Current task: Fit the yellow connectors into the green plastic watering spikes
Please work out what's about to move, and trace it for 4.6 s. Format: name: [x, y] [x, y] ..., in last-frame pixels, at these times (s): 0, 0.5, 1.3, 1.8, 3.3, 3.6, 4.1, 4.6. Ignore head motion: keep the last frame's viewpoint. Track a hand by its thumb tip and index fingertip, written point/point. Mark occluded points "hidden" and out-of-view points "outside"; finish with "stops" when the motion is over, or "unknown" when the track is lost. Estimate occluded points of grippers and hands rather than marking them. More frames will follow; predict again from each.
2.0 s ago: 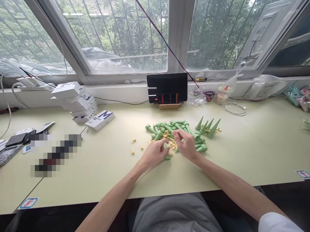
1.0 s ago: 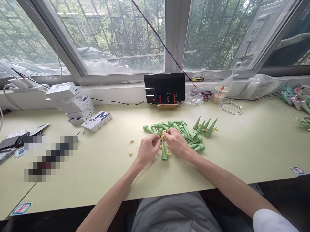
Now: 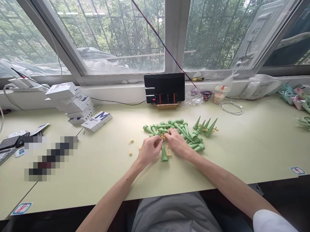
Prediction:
yellow connector: hidden hidden [164, 138] [163, 138] [163, 137] [164, 136] [168, 131] [169, 132]
left hand: [162, 141]/[163, 145] [163, 142]/[163, 145] [163, 144]/[162, 147] [164, 142]/[164, 147] [163, 139]/[162, 145] [162, 138]/[162, 145] [159, 138]/[161, 135] [163, 142]/[162, 144]
right hand: [168, 137]/[166, 141] [167, 136]/[166, 138] [165, 140]/[161, 140] [165, 140]/[162, 140] [166, 138]/[163, 138] [167, 137]/[164, 137] [169, 134]/[167, 133] [169, 134]/[168, 134]

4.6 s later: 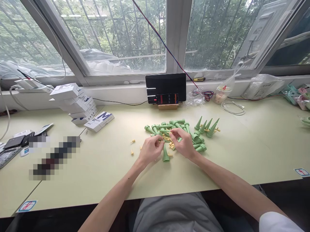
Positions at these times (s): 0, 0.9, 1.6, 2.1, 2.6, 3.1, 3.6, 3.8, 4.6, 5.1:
green plastic watering spike: [166, 153] [166, 153] [162, 143] [157, 129] [157, 128] [157, 128] [158, 128] [157, 128] [159, 130] [159, 130]
yellow connector: [170, 132] [170, 132] [171, 131] [169, 133] [168, 133] [169, 132] [168, 133] [169, 132] [168, 132] [166, 136]
left hand: [164, 142]/[164, 144] [172, 158]/[169, 155] [167, 143]/[166, 140] [163, 136]/[163, 129] [163, 136]/[163, 129] [163, 136]/[163, 130] [164, 137]/[164, 131] stops

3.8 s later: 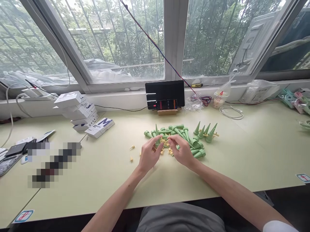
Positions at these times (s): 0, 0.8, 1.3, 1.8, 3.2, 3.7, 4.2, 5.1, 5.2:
yellow connector: [168, 137] [168, 137] [165, 142] stops
left hand: [163, 143]/[163, 137] [164, 144]/[164, 138] [164, 144]/[165, 138] [163, 143]/[159, 134] [165, 144]/[164, 145] stops
right hand: [170, 140]/[167, 141] [170, 140]/[166, 141] [167, 143]/[165, 143] stops

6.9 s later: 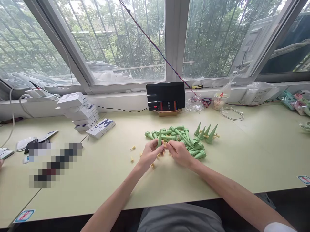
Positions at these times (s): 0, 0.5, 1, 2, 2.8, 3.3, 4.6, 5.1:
right hand: [167, 144]/[168, 152] [166, 146]/[166, 151] [165, 147]/[165, 147] [165, 147]/[166, 150] [167, 147]/[168, 154] [166, 146]/[167, 152] [168, 146]/[169, 154] [168, 145]/[170, 153]

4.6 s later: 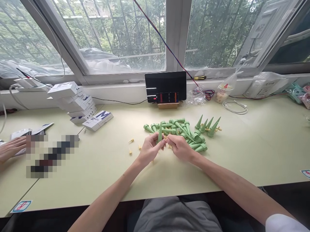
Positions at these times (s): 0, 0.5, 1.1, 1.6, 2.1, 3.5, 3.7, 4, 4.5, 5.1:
green plastic watering spike: [160, 135] [160, 135] [160, 135] [160, 137] [164, 143] [210, 126] [211, 126] [206, 128] stops
left hand: [169, 140]/[166, 140] [168, 140]/[166, 140] [169, 140]/[167, 141] [168, 140]/[166, 141] [168, 145]/[170, 145] [167, 144]/[168, 146] [167, 144]/[168, 146] [167, 144]/[168, 146] [166, 144]/[169, 145] [170, 151]/[173, 154]
right hand: [167, 139]/[168, 147] [167, 138]/[169, 147] [167, 139]/[170, 147] [168, 136]/[169, 141] [167, 142]/[165, 143] [208, 127]/[209, 130] [207, 127]/[207, 129] [210, 117]/[211, 119] [172, 129]/[169, 129] [172, 133]/[168, 131]

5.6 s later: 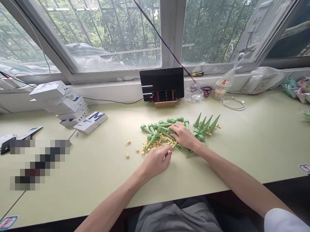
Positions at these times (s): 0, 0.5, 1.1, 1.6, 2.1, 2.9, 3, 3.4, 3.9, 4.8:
green plastic watering spike: [166, 130] [164, 127] [155, 138] [138, 134] [140, 135] [146, 138] [146, 138] [148, 138] [150, 140] [155, 142]
left hand: [168, 153]/[173, 155] [164, 139]/[165, 139] [159, 134]/[160, 138] [142, 128]/[144, 139] [145, 128]/[144, 140] [151, 131]/[150, 141] [152, 131]/[150, 141] [153, 131]/[150, 142] [155, 132]/[152, 142] [161, 137]/[157, 145]
right hand: [172, 133]/[167, 131] [172, 132]/[167, 128] [166, 143]/[163, 133] [158, 160]/[155, 162] [155, 169]/[151, 169] [166, 145]/[158, 147] [166, 145]/[159, 147] [165, 144]/[161, 148] [168, 142]/[161, 141] [168, 142]/[165, 144]

